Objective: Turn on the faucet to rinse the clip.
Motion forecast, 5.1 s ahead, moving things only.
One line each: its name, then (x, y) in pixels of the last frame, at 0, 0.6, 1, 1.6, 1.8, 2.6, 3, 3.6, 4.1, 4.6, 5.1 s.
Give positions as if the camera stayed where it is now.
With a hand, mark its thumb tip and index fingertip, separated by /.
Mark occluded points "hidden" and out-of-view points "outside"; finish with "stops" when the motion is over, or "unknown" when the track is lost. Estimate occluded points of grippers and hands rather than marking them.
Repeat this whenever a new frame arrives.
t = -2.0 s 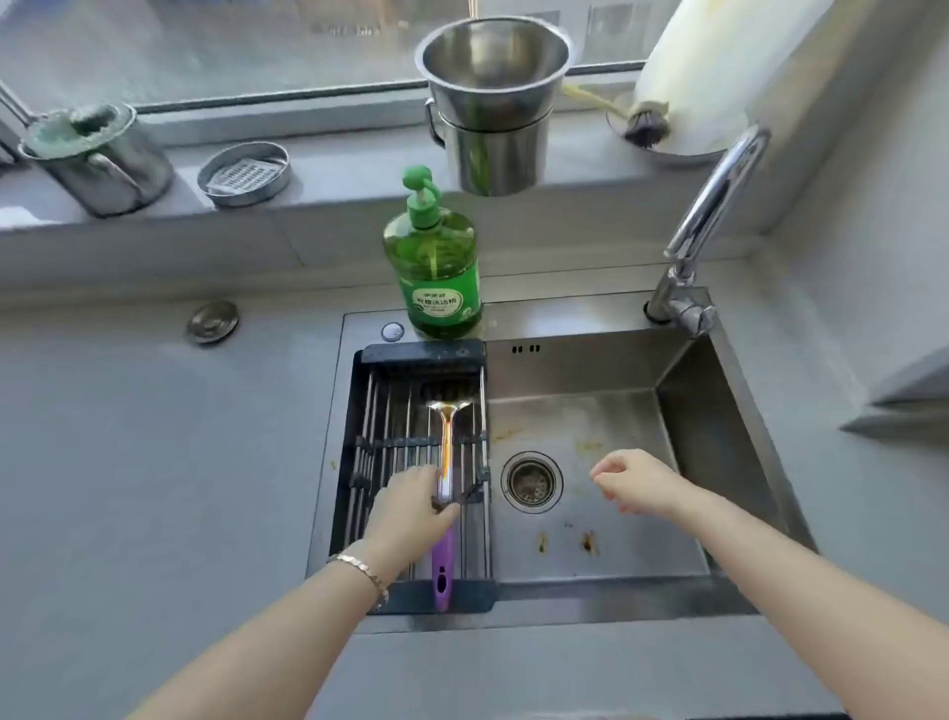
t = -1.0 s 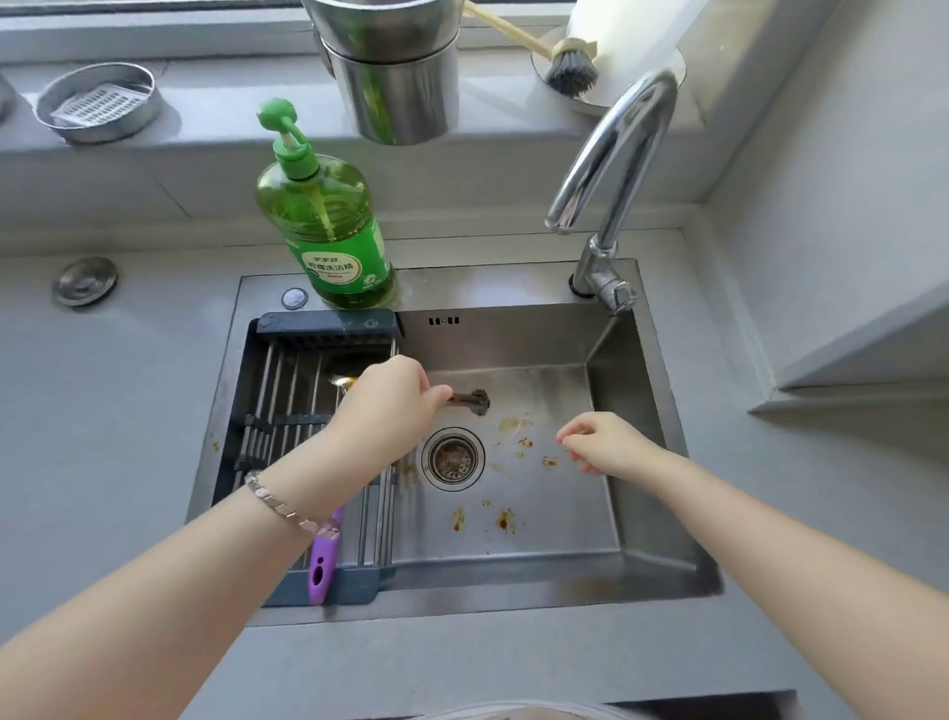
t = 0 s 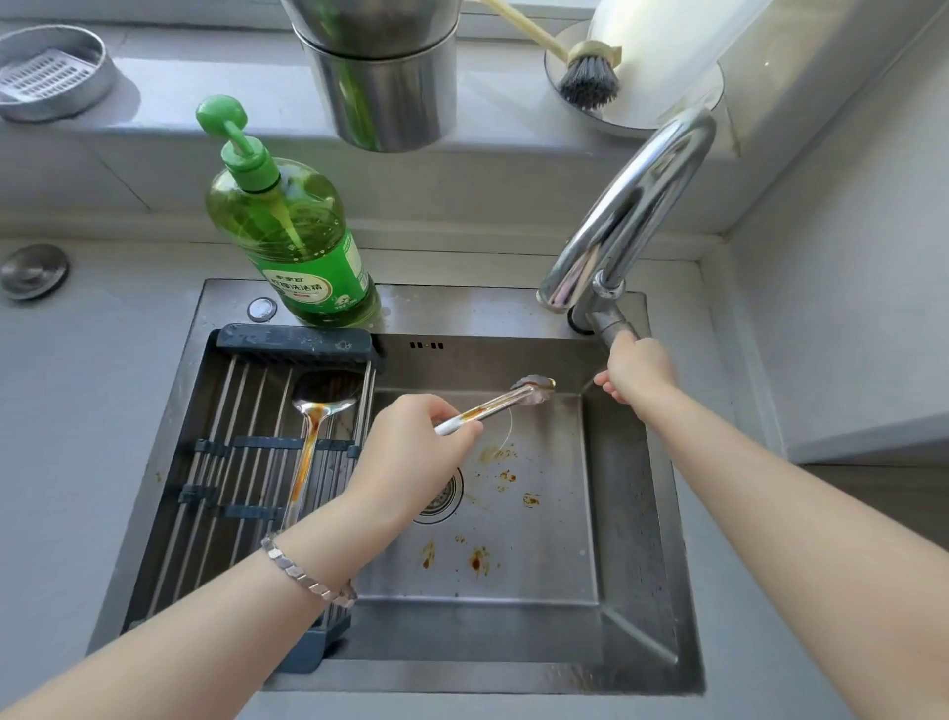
metal tongs: (482, 411) (463, 421) (423, 435) (419, 443) (432, 440) (480, 407) (450, 442) (379, 450) (434, 493) (444, 467) (441, 446)
left hand: (475, 417)/(470, 434) (457, 429)/(453, 440) (414, 449)/(408, 466) (412, 459)/(398, 475) (428, 451)/(414, 465) (484, 405)/(458, 471) (444, 461)/(411, 484) (381, 456)/(388, 438) (408, 511)/(435, 531) (420, 482)/(441, 497) (408, 449)/(431, 461)
right hand: (627, 342)/(611, 367) (522, 360)/(516, 371) (460, 379)/(463, 379) (459, 376)/(462, 389) (482, 354)/(473, 382) (483, 374)/(492, 381) (523, 352)/(483, 395) (527, 414)/(497, 437) (436, 433)/(434, 435) (419, 436)/(429, 428) (443, 420)/(456, 402)

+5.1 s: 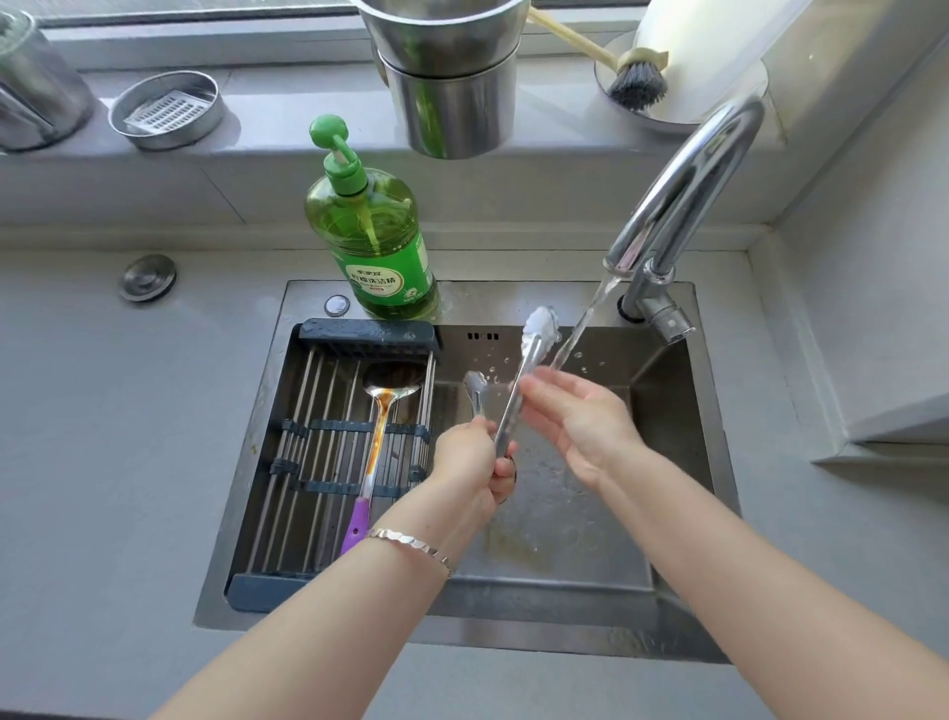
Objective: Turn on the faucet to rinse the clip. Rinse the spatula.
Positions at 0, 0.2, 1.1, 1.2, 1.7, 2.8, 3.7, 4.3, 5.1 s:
metal tongs: (513, 408) (508, 426) (543, 429) (569, 432) (547, 411) (593, 460) (608, 459) stops
metal spatula with purple handle: (369, 468) (369, 468) (369, 468) (369, 468) (369, 468) (369, 468) (367, 467) (416, 464) (470, 446)
left hand: (478, 418)/(500, 428) (468, 387)/(476, 397) (511, 387)/(516, 391) (518, 378)/(543, 407) (494, 367)/(520, 408) (553, 501)/(559, 477) (368, 488)/(368, 488) (416, 462)/(406, 480) (471, 440)/(458, 449)
right hand: (513, 387)/(524, 372) (503, 418)/(513, 398) (583, 383)/(590, 364) (594, 387)/(610, 373) (561, 367)/(562, 367) (572, 477)/(564, 484) (553, 502)/(547, 507) (541, 452)/(510, 404) (533, 461)/(499, 433)

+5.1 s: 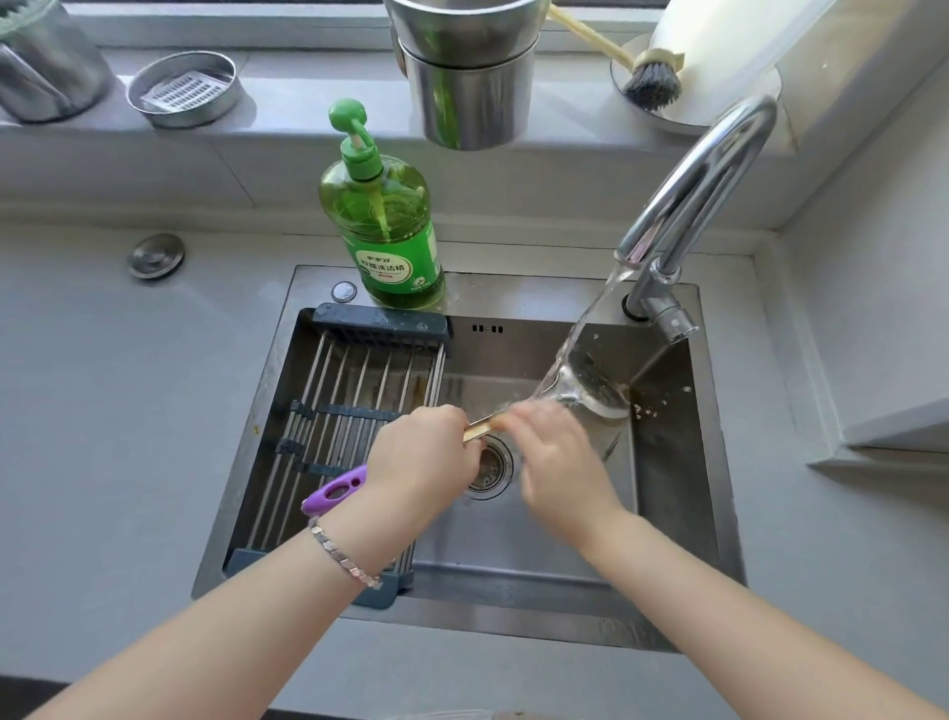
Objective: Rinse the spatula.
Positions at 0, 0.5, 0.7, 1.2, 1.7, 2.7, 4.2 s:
metal spatula with purple handle: (474, 430) (498, 402) (501, 399) (443, 412) (415, 441) (440, 457) (483, 425)
left hand: (474, 427)/(460, 435) (466, 396)/(478, 391) (473, 388)/(481, 381) (469, 419)/(420, 423) (436, 443)/(387, 453) (459, 456)/(412, 457) (461, 425)/(438, 425)
right hand: (535, 449)/(502, 422) (534, 440)/(493, 411) (537, 444)/(494, 410) (505, 419)/(505, 387) (503, 397)/(523, 377) (512, 394)/(550, 382) (543, 426)/(560, 358)

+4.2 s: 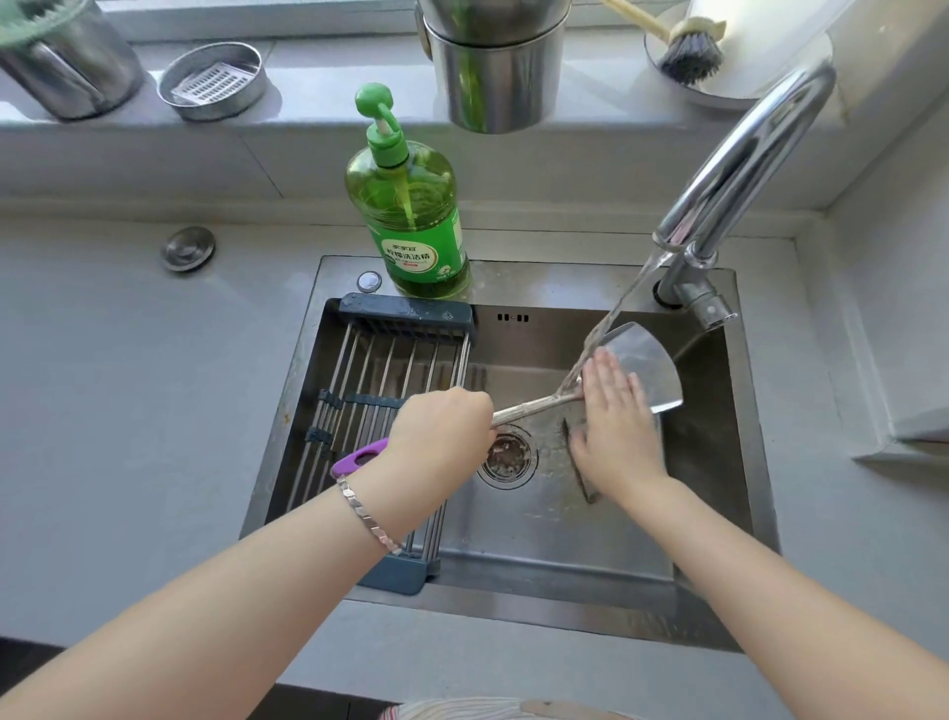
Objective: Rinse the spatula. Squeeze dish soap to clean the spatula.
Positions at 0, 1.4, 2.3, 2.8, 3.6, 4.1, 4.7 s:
metal spatula with purple handle: (512, 414) (554, 404) (464, 469) (324, 291) (343, 91) (344, 102) (347, 315)
left hand: (490, 414)/(466, 414) (529, 390)/(526, 394) (461, 489)/(422, 494) (354, 297)/(326, 327) (377, 68)/(352, 110) (377, 76)/(354, 121) (384, 289)/(342, 346)
right hand: (572, 416)/(590, 346) (676, 342)/(694, 311) (557, 496)/(589, 380) (451, 303)/(487, 275) (378, 126)/(374, 135) (378, 129)/(371, 144) (587, 251)/(541, 254)

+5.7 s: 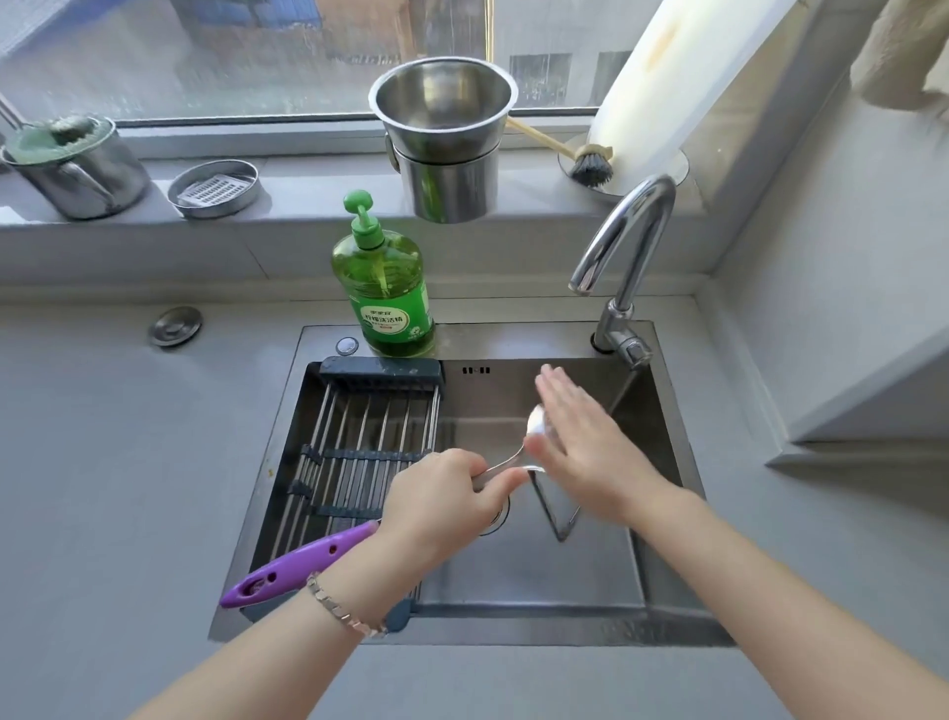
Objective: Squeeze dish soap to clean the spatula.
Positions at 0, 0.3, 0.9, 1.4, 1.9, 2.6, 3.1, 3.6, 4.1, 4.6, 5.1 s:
metal spatula with purple handle: (460, 490) (457, 494) (450, 491) (459, 471) (460, 475) (451, 493) (452, 473) (425, 454) (369, 409) (392, 407) (391, 399)
left hand: (524, 459)/(470, 497) (523, 460)/(465, 499) (511, 458)/(454, 498) (497, 444)/(454, 492) (500, 447)/(454, 495) (504, 462)/(457, 505) (489, 450)/(444, 494) (458, 457)/(426, 470) (356, 419)/(341, 436) (373, 410)/(366, 421) (377, 405)/(372, 417)
right hand: (532, 443)/(536, 370) (540, 449)/(540, 379) (531, 460)/(541, 380) (528, 477)/(548, 396) (519, 475)/(539, 388) (481, 497)/(474, 412) (495, 493)/(515, 403) (517, 409)/(517, 409) (468, 304)/(483, 305) (350, 210)/(345, 223) (354, 216)/(349, 227)

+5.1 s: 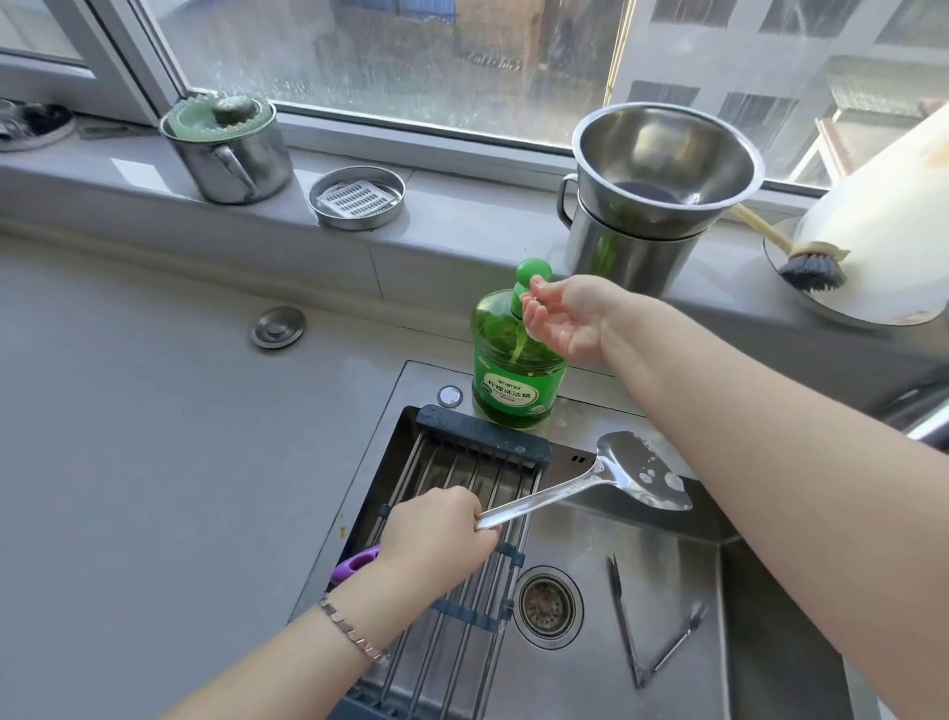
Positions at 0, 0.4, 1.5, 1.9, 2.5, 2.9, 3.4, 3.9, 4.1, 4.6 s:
metal spatula with purple handle: (512, 509) (521, 535) (629, 681) (626, 691) (662, 706) (662, 715) (668, 707) (662, 718) outside (670, 717)
left hand: (496, 515)/(483, 523) (512, 568)/(486, 572) (611, 708)/outside (602, 698)/outside (623, 699)/outside (626, 706)/outside (622, 700)/outside (605, 704)/outside (615, 710)/outside (619, 707)/outside
right hand: (525, 281)/(521, 298) (599, 353)/(566, 378) outside/(668, 618) outside/(620, 609) (737, 641)/(707, 636) (695, 653)/(700, 654) outside/(630, 689) outside/(639, 694) outside/(611, 710) outside

